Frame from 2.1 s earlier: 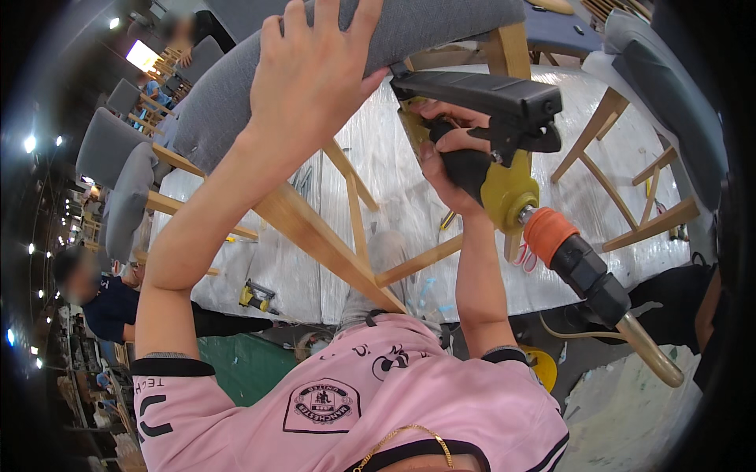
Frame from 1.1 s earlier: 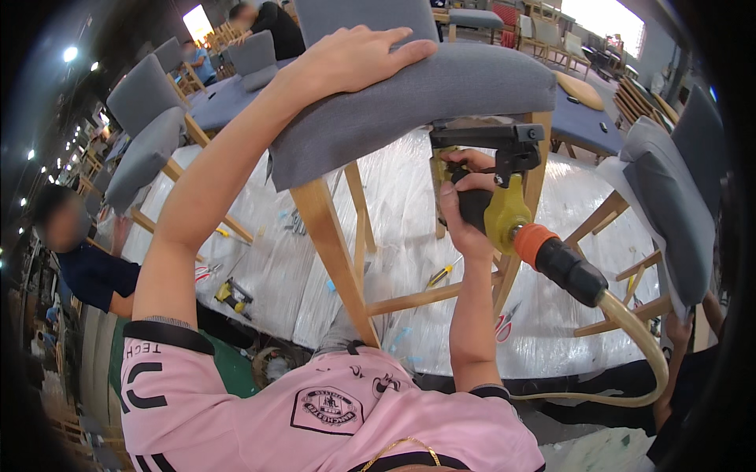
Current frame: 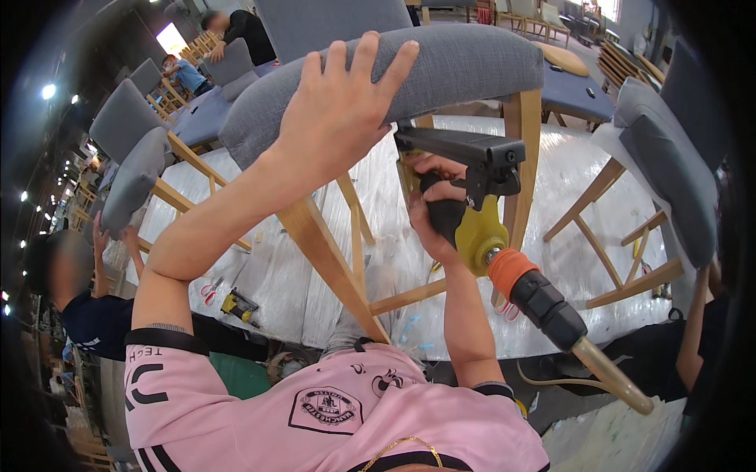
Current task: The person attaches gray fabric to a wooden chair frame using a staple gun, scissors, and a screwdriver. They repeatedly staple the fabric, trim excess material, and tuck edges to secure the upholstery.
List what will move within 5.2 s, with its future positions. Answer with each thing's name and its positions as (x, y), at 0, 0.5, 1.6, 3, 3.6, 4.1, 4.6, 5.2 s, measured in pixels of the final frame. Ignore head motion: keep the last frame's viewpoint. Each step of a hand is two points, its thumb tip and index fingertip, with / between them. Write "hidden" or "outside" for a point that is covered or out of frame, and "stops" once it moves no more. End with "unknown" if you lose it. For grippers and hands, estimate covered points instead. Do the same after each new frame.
wooden chair with gray upholstery: (419, 77) (377, 89) (398, 83) (375, 88) (370, 94) (377, 94) (365, 80) (354, 88)
yellow and black pneumatic staple gun: (461, 195) (454, 183) (435, 197) (402, 195) (385, 214) (383, 210) (382, 181) (353, 192)
left hand: (380, 113)/(412, 50) (383, 47)/outside (364, 123)/(389, 54) (354, 106)/(322, 46) (339, 132)/(358, 56) (332, 136)/(358, 58) (338, 100)/(309, 39) (320, 135)/(330, 60)
right hand: (410, 195)/(425, 196) (418, 184)/(428, 189) (394, 195)/(410, 200) (384, 195)/(403, 192) (374, 213)/(385, 214) (363, 216)/(372, 215) (372, 187)/(389, 184) (355, 200)/(361, 197)

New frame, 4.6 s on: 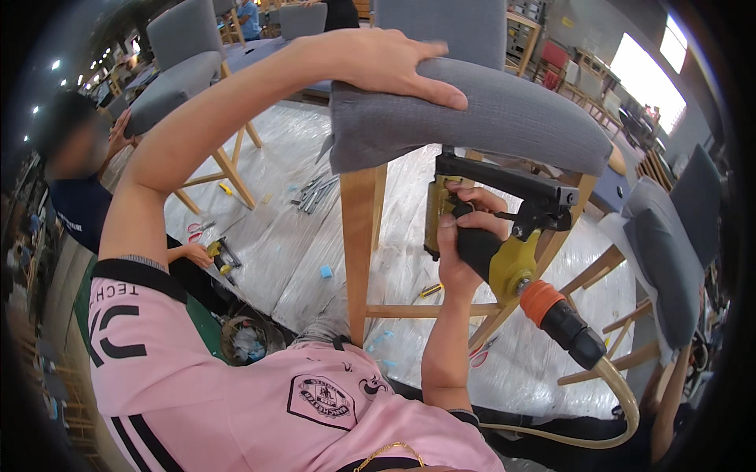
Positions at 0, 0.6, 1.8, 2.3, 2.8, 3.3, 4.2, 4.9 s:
wooden chair with gray upholstery: (472, 112) (462, 114) (461, 86) (461, 64) (446, 56) (458, 60) (446, 73) (477, 85)
yellow and black pneumatic staple gun: (490, 230) (455, 227) (515, 315) (443, 382) (429, 358) (414, 353) stops
red and white scissors: (481, 353) (481, 353) (481, 353) (481, 353) (481, 353) (485, 343) (503, 349) (509, 364)
left hand: (446, 119)/(434, 44) (403, 139)/(455, 78) (360, 45)/(376, 42) (361, 31)/(378, 23) (362, 26)/(373, 21) (372, 38)/(382, 28) (343, 47)/(342, 23) (349, 70)/(347, 38)
right hand: (441, 214)/(461, 220) (413, 216)/(425, 218) (482, 310)/(501, 312) (440, 373)/(438, 374) (424, 350)/(413, 352) (455, 358)/(468, 356) (463, 347)/(474, 355) (483, 369)/(500, 377)

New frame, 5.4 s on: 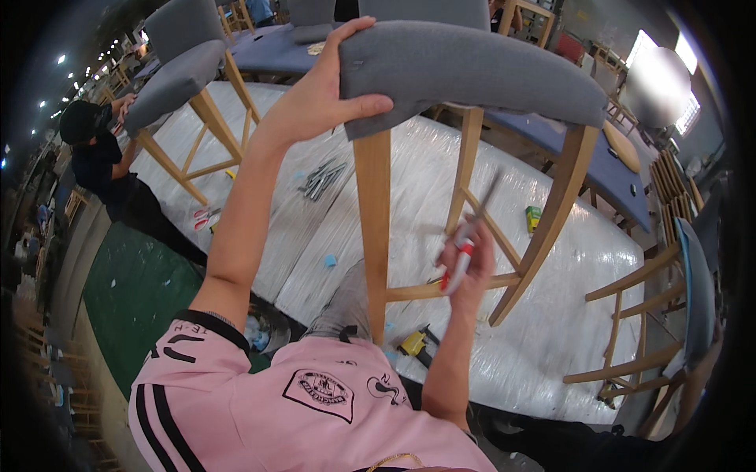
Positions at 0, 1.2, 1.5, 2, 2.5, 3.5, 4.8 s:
wooden chair with gray upholstery: (472, 71) (466, 79) (467, 80) (463, 80) (469, 79) (475, 88) (487, 97)
red and white scissors: (467, 242) (403, 202) (405, 200) (405, 200) (409, 207) (405, 192) (448, 252)
left hand: (392, 111)/(373, 24) (385, 117)/(364, 14) (382, 116)/(363, 14) (387, 117)/(362, 15) (382, 114)/(364, 16) (391, 94)/(398, 20) (407, 95)/(400, 23)
right hand: (445, 248)/(472, 218) (377, 206)/(395, 182) (381, 203)/(400, 174) (385, 200)/(402, 187) (387, 202)/(406, 195) (378, 190)/(398, 171) (429, 248)/(437, 235)

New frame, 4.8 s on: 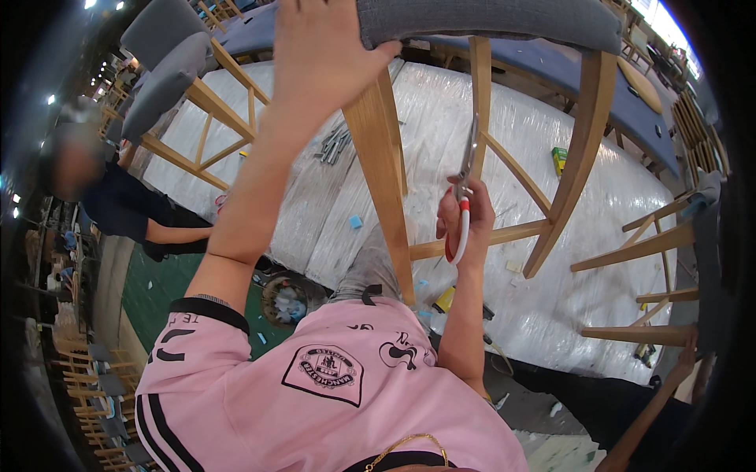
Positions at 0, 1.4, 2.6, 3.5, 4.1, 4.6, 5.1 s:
wooden chair with gray upholstery: (472, 17) (466, 17) outside outside (477, 8) (485, 29) (488, 28)
yellow and black pneumatic staple gun: (445, 300) (445, 300) (445, 300) (476, 305) (526, 288) (489, 153) (487, 153)
red and white scissors: (463, 198) (418, 69) (537, 307) (506, 309) stops
left hand: (381, 31)/outside (346, 62)/outside (397, 28)/outside (391, 25)/outside (385, 29)/outside (374, 33)/outside (384, 38)/outside
right hand: (443, 196)/(452, 181) (381, 58)/(415, 44) (510, 291)/(521, 291) (475, 300)/(469, 299) (496, 267)/(524, 251) (420, 142)/(438, 114) (417, 148)/(433, 114)

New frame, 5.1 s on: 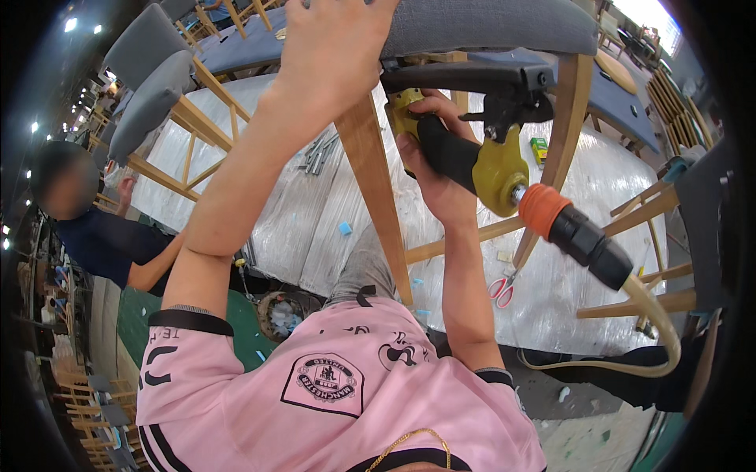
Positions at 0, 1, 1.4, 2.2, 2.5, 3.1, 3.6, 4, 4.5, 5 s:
wooden chair with gray upholstery: (455, 26) (445, 27) (457, 33) (449, 36) (450, 32) (447, 33) (447, 22) (441, 23) outside outside
yellow and black pneumatic staple gun: (463, 136) (460, 131) (462, 144) (470, 141) (462, 130) (461, 121) (467, 112) (466, 113) (507, 308) (461, 305)
left hand: (363, 43)/outside (364, 55)/outside (371, 69)/outside (369, 59)/outside (367, 63)/outside (352, 67)/outside (355, 70)/outside (344, 44)/outside outside outside
right hand: (399, 139)/(411, 106) (395, 143)/(408, 105) (398, 156)/(407, 120) (402, 150)/(414, 110) (398, 144)/(408, 106) (408, 146)/(413, 104) (419, 143)/(414, 99) (413, 143)/(419, 101) (491, 306)/(491, 296) (458, 300)/(448, 298)

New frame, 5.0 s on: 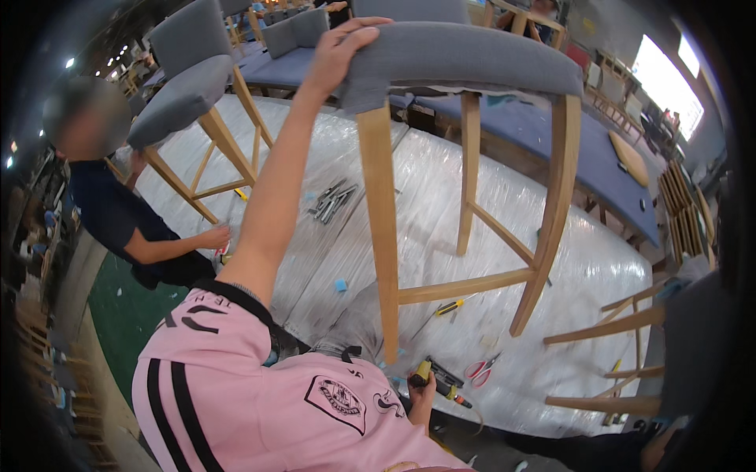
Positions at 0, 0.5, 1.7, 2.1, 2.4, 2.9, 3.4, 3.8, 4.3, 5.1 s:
wooden chair with gray upholstery: (461, 59) (350, 65) (516, 192) (498, 228) stops
red and white scissors: (482, 369) (482, 369) (473, 410) (486, 425) (470, 431) (470, 398) (477, 378) (489, 370) stops
left hand: (370, 35)/(386, 28) (268, 118)/(290, 67) (564, 327)/(586, 306) (500, 371)/(509, 361) (529, 350)/(539, 331) (537, 346)/(546, 328) (539, 346)/(549, 319) (535, 350)/(546, 326) (533, 348)/(544, 328) (529, 344)/(539, 328)
right hand: (434, 373)/(425, 369) (439, 375)/(441, 377) (457, 405)/(472, 400) (481, 416)/(492, 410) (457, 431)/(479, 408) (454, 386)/(484, 375) (466, 369)/(488, 358) (482, 356)/(499, 350) stops

